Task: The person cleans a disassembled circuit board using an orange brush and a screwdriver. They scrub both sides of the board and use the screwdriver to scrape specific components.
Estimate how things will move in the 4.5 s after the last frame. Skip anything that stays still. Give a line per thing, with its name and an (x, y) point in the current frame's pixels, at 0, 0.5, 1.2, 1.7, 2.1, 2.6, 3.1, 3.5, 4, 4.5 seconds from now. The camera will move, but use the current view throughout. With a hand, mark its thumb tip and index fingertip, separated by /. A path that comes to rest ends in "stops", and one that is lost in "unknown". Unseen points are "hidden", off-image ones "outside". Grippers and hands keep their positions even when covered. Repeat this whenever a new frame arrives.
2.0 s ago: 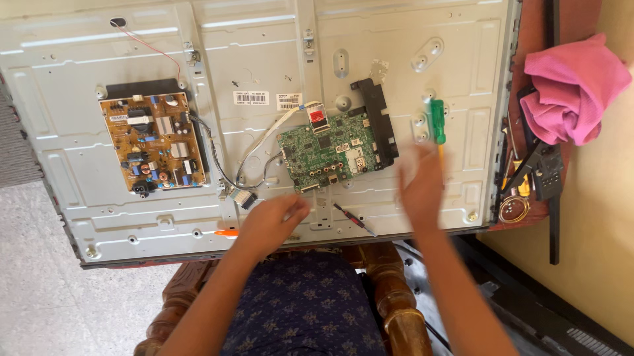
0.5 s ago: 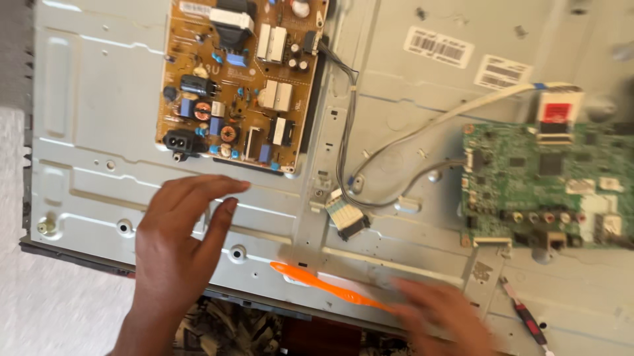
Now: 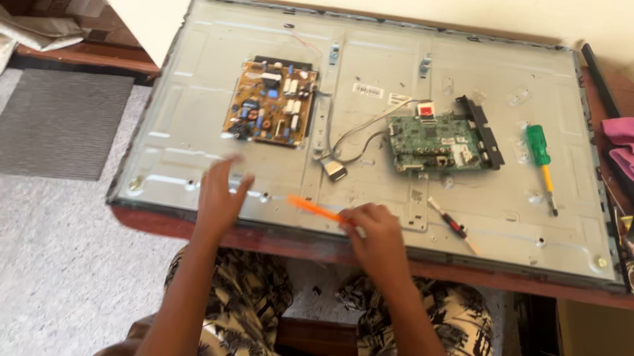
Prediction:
orange brush: (327, 214) (393, 225) (450, 274) (501, 182) (490, 193) (503, 220) (521, 260) (416, 287) (465, 288) (414, 183)
brown power supply circuit board: (271, 103) (296, 81) (283, 173) (273, 231) (284, 257) (306, 269) (305, 273) (333, 244) (341, 168) (344, 138)
green main circuit board with black bracket: (440, 142) (440, 142) (440, 142) (440, 142) (430, 257) (437, 277) (569, 173) stops
left hand: (253, 176)/(239, 156) (269, 121)/(248, 102) (251, 216)/(228, 202) (240, 263)/(219, 248) (251, 292)/(230, 276) (279, 302)/(261, 282) (284, 308)/(263, 280) (314, 287)/(296, 268) (320, 241)/(303, 197) (322, 218)/(301, 169)
right hand: (342, 225)/(343, 217) (388, 245)/(394, 234) (428, 257)/(433, 257) (486, 188)/(498, 188) (466, 190)/(473, 193) (498, 203)/(497, 211) (503, 248)/(513, 245) (408, 304)/(398, 290) (416, 326)/(444, 294) (397, 239)/(395, 214)

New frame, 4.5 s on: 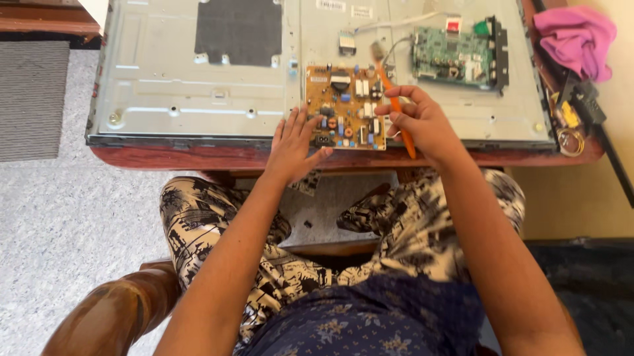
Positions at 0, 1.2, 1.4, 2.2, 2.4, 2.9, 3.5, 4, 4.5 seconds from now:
orange brush: (395, 105) (366, 116) (388, 125) (373, 118) (389, 126) (390, 136) (365, 137) (360, 131) (357, 133)
right hand: (391, 111)/(388, 95) (380, 124)/(375, 117) (401, 128)/(394, 119) (391, 124)/(384, 117) (405, 129)/(397, 122) (406, 145)/(397, 134) (368, 159)/(366, 138) (362, 156)/(361, 134) (358, 161)/(360, 138)

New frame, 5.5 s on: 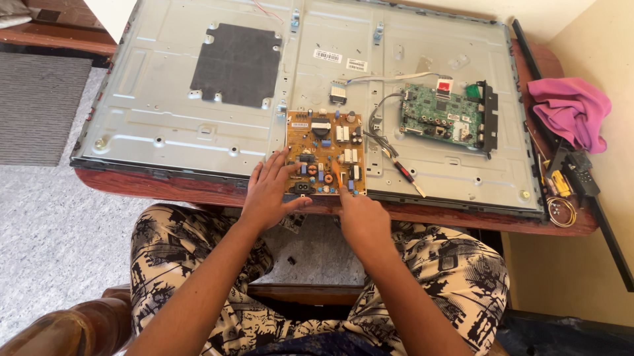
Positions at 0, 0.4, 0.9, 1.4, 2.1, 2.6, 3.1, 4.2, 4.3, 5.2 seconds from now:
orange brush: (342, 186) (363, 192) (352, 198) (341, 188) (344, 190) (325, 181) (327, 180) (335, 190) (331, 199) (341, 213)
left hand: (312, 203)/(298, 163) (313, 204)/(300, 164) (313, 203)/(299, 164) (312, 201)/(299, 163) (310, 203)/(297, 164) (311, 205)/(284, 151) (312, 204)/(287, 154) (311, 203)/(296, 158) (311, 203)/(301, 162) (310, 204)/(300, 164)
right hand: (341, 212)/(343, 190) (380, 202)/(368, 189) (370, 205)/(353, 195) (368, 198)/(347, 187) (365, 194)/(349, 186) (342, 185)/(327, 177) (349, 182)/(331, 179) (345, 208)/(336, 191) (340, 221)/(334, 200) (352, 228)/(341, 205)

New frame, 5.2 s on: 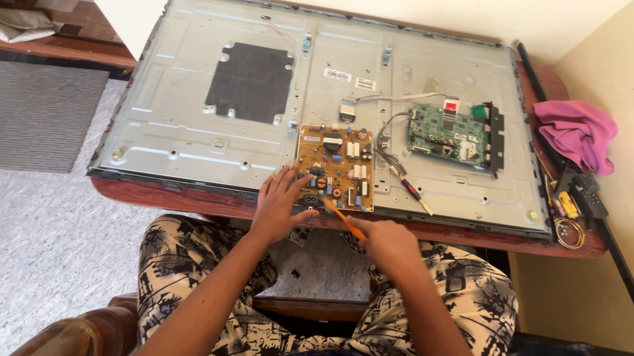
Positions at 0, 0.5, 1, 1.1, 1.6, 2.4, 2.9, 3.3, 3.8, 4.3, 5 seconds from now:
orange brush: (349, 224) (360, 215) (343, 206) (341, 194) (344, 194) (376, 210) (387, 185) (399, 195) (408, 209) (378, 183) (366, 188)
right hand: (359, 240)/(348, 217) (368, 238)/(360, 210) (347, 237)/(346, 209) (349, 221)/(344, 194) (345, 214)/(345, 193) (388, 228)/(378, 212) (408, 194)/(397, 186) (418, 206)/(406, 197) (433, 220)/(419, 204) (384, 198)/(381, 183) (369, 208)/(368, 190)

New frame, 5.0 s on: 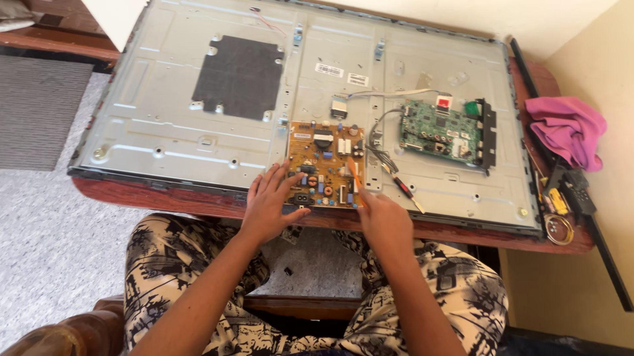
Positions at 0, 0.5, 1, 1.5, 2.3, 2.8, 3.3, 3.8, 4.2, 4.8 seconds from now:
orange brush: (359, 186) (346, 185) (335, 185) (365, 165) (380, 192) (388, 202) (316, 167) (316, 153) (322, 142) (328, 151)
right hand: (361, 206)/(361, 188) (346, 205)/(347, 191) (340, 206)/(339, 192) (387, 174)/(373, 165) (392, 210)/(387, 196) (402, 217)/(396, 202) (330, 181)/(323, 169) (328, 173)/(321, 154) (333, 169)/(323, 148) (339, 171)/(331, 155)

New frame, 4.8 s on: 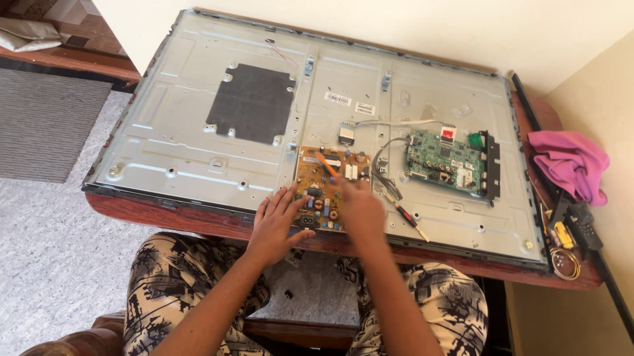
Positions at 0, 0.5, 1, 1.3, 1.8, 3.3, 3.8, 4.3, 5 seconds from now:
orange brush: (335, 175) (331, 175) (316, 181) (347, 195) (352, 168) (371, 184) (378, 188) (382, 190) (374, 200)
right hand: (345, 195)/(337, 179) (342, 196)/(333, 180) (328, 196)/(321, 183) (362, 207)/(351, 196) (363, 190)/(354, 169) (388, 206)/(380, 190) (391, 208)/(382, 192) (393, 208)/(385, 193) (379, 221)/(377, 203)

